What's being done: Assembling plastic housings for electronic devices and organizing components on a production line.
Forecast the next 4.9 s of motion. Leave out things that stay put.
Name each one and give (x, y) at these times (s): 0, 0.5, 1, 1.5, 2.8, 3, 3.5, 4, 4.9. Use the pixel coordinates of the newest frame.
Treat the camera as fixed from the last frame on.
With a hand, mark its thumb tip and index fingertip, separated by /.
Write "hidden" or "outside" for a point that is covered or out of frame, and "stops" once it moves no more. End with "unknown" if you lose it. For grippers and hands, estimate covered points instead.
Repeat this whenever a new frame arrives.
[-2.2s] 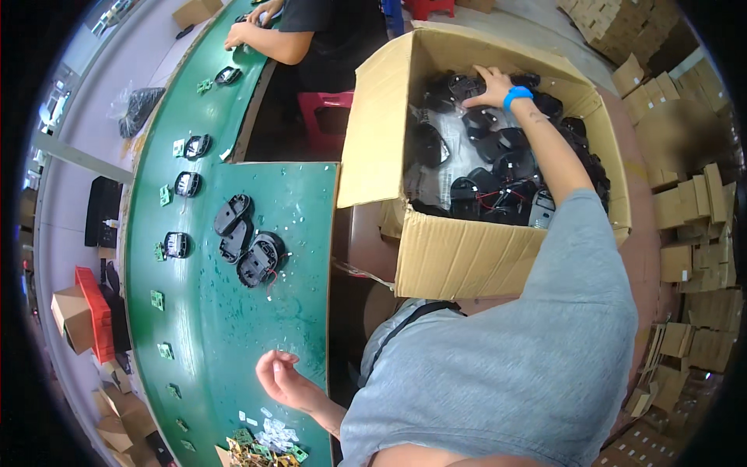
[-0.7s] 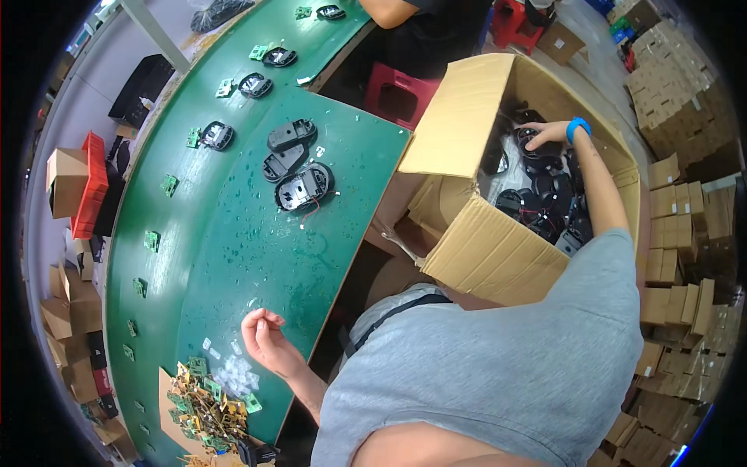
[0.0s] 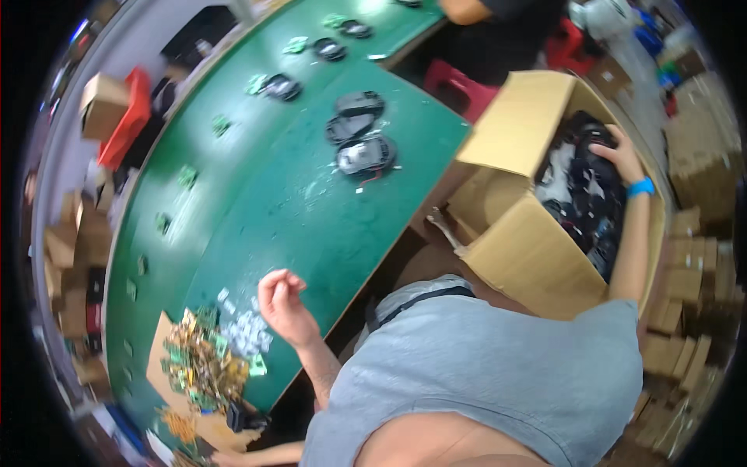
bunch of black plastic housings: (596, 142) (319, 162) (313, 167) stops
bunch of black plastic housings: hidden hidden hidden hidden hidden hidden (617, 261) (615, 258) (672, 209)
left hand: (279, 284)/(279, 271) (310, 288)/(313, 274) (285, 371)/(270, 354) (337, 442)/(424, 324) (284, 265)/(287, 263) (270, 282)/(276, 277) (252, 292)/(257, 285) (254, 290)/(256, 285) (250, 311)/(249, 306)
right hand: (593, 149)/(594, 129) (311, 168)/(311, 152) (338, 155)/(336, 119) (658, 242)/(662, 234) (596, 272)/(597, 230) (606, 284)/(610, 246) (603, 292)/(613, 248) (600, 284)/(616, 240) (676, 206)/(676, 199)

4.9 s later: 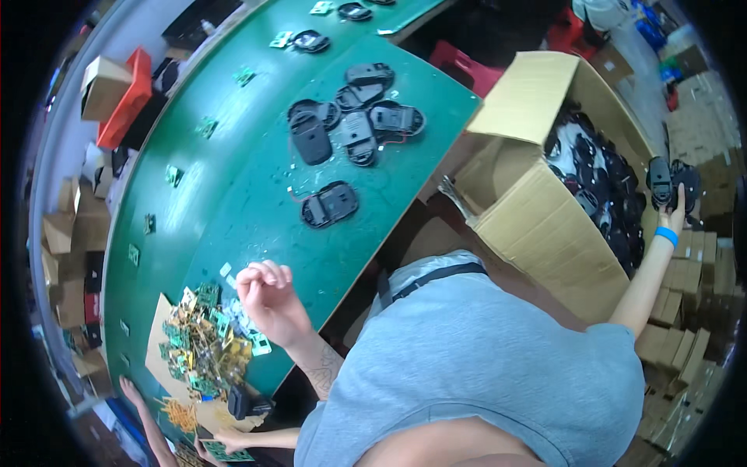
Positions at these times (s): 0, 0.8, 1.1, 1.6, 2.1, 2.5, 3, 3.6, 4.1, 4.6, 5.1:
bunch of black plastic housings: (673, 187) (366, 108) (350, 130) (330, 134) (324, 145) stops
black mouse housing with wires: hidden hidden hidden hidden (359, 133) (303, 267) (291, 247) (281, 243) (280, 243) (276, 247) (253, 242)
small clear plastic lens: hidden hidden hidden hidden hidden hidden (184, 307) (214, 284) (229, 269) (209, 261) (209, 261)
left hand: (254, 283)/(253, 276) (361, 181)/(320, 141) (369, 161)/(335, 115) (344, 171)/(288, 140) (344, 187)/(294, 146) (306, 274)/(279, 250) (242, 281)/(234, 275) (274, 260)/(271, 263) (279, 254)/(275, 254) (252, 248)/(245, 243) (233, 251)/(230, 247)
right hand: (677, 185)/(677, 178) (397, 90)/(387, 84) (373, 107)/(361, 108) (384, 102)/(373, 106) (367, 131)/(341, 111) (310, 254)/(275, 255) (323, 263)/(301, 261) (324, 263)/(306, 260) (323, 268)/(309, 266) (322, 269)/(307, 268) (408, 172)/(400, 173)

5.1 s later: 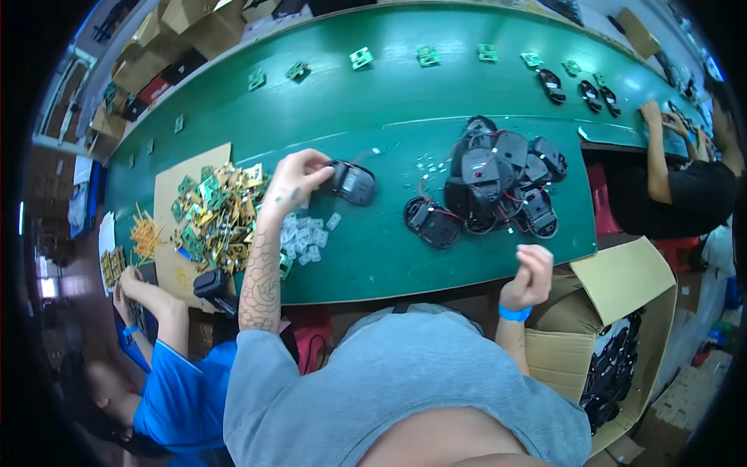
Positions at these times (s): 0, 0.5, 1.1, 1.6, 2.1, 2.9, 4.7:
black mouse housing with wires: (351, 182) (427, 95) (514, 88) (515, 85) (537, 89) stops
black mouse housing with wires: (432, 222) (432, 222) (432, 222) (432, 222) (432, 222) (391, 219) (372, 190)
small clear plastic lens: (304, 200) (304, 200) (304, 200) (304, 200) (304, 200) (304, 200) (495, 97)
left hand: (330, 174)/(330, 166) (405, 92)/(399, 93) (505, 94)/(503, 83) (517, 93)/(513, 85) (451, 184)/(444, 156) (307, 207)/(304, 202) (353, 181)/(349, 177)
right hand: (517, 261)/(513, 257) (545, 243)/(540, 239) (541, 244)/(539, 240) (538, 240)/(536, 236) (539, 241)/(534, 236) (410, 265)/(399, 245) (427, 272)/(418, 260)

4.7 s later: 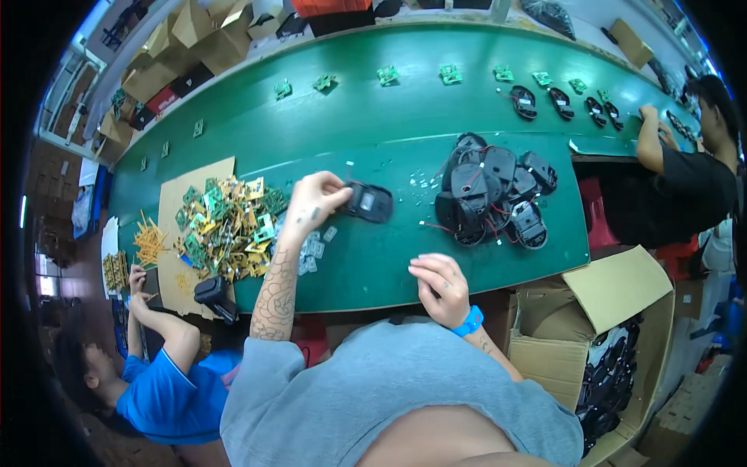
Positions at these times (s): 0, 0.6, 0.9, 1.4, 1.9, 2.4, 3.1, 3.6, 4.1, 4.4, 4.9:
black mouse housing with wires: (368, 202) (450, 108) (476, 104) (494, 107) stops
black mouse housing with wires: hidden hidden hidden hidden (408, 217) (375, 229) (377, 221) (376, 220) (378, 219) (375, 222) (355, 169)
small clear plastic lens: (330, 233) (330, 233) (330, 233) (330, 233) (330, 233) (330, 233) (347, 230) (376, 225) (385, 221) (444, 104) (444, 104)
left hand: (350, 194)/(346, 189) (430, 110)/(425, 111) (458, 113)/(456, 114) (474, 203)/(459, 163) (394, 234)/(393, 208) (332, 225)/(333, 215) (343, 230)/(345, 224) (365, 228)/(364, 225) (378, 226)/(378, 219) (368, 206)/(368, 195) (335, 163)/(332, 160)
right hand: (420, 281)/(412, 269) (421, 283)/(414, 276) (417, 285)/(412, 277) (426, 286)/(419, 279) (449, 271)/(446, 260) (393, 268)/(387, 237) (394, 271)/(385, 245) (394, 270)/(385, 246) (394, 269)/(385, 246) (394, 267)/(387, 247) (428, 273)/(422, 261)

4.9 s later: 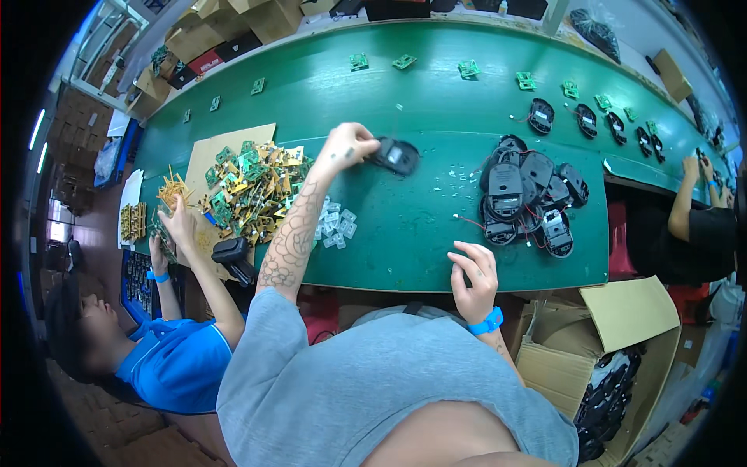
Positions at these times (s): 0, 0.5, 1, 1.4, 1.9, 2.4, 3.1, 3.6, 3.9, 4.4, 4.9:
black mouse housing with wires: (393, 155) (451, 103) (496, 107) stops
black mouse housing with wires: hidden hidden hidden (476, 204) (395, 210) (397, 208) (397, 208) (396, 207) (396, 206) (398, 207) (420, 103)
small clear plastic lens: hidden hidden hidden hidden hidden hidden (331, 193) (373, 202) (379, 202) (452, 103) (452, 103)
left hand: (375, 147)/(371, 144) (430, 103)/(423, 113) (514, 171)/(498, 148) (468, 194)/(469, 180) (387, 235)/(398, 226) (329, 213)/(327, 199) (360, 199)/(359, 194) (388, 211)/(386, 210) (391, 211)/(388, 207) (385, 184)/(384, 178) (400, 102)/(396, 104)
right hand: (451, 266)/(448, 254) (447, 266)/(445, 257) (446, 269)/(444, 260) (449, 270)/(446, 259) (435, 264)/(432, 241) (417, 258)/(407, 233) (414, 261)/(405, 234) (412, 261)/(405, 234) (410, 261)/(405, 234) (417, 267)/(409, 249) (457, 264)/(452, 257)

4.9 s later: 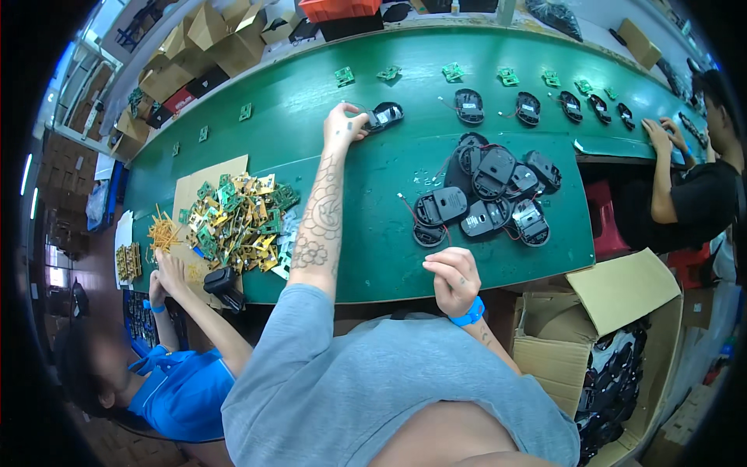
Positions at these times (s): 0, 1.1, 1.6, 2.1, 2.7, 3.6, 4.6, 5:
black mouse housing with wires: (384, 116) (411, 107) stops
black mouse housing with wires: (441, 205) (389, 187) (376, 242) (366, 229) (361, 230) (361, 230) (361, 230) (357, 224)
black mouse housing with wires: (428, 229) (415, 228) (414, 209) stops
small clear plastic lens: hidden hidden (330, 235) (337, 230) (346, 236) (363, 231) hidden hidden
green and yellow circuit board: (344, 76) (344, 76) (344, 76) (344, 76) (369, 76) (386, 182) (350, 241) (345, 235)
left hand: (364, 117)/(362, 119) (395, 208)/(397, 192) (353, 261)/(354, 251) (336, 238)/(333, 232) (340, 249)/(338, 243) (359, 242)/(359, 237) (372, 321)/(381, 309) (373, 278)/(371, 259)
right hand: (434, 269)/(427, 263) (435, 270)/(426, 264) (412, 248)/(401, 229) (379, 259)/(366, 231) (374, 80)/(370, 68) (398, 188)/(390, 169) (380, 250)/(365, 236) (378, 244)/(365, 237)

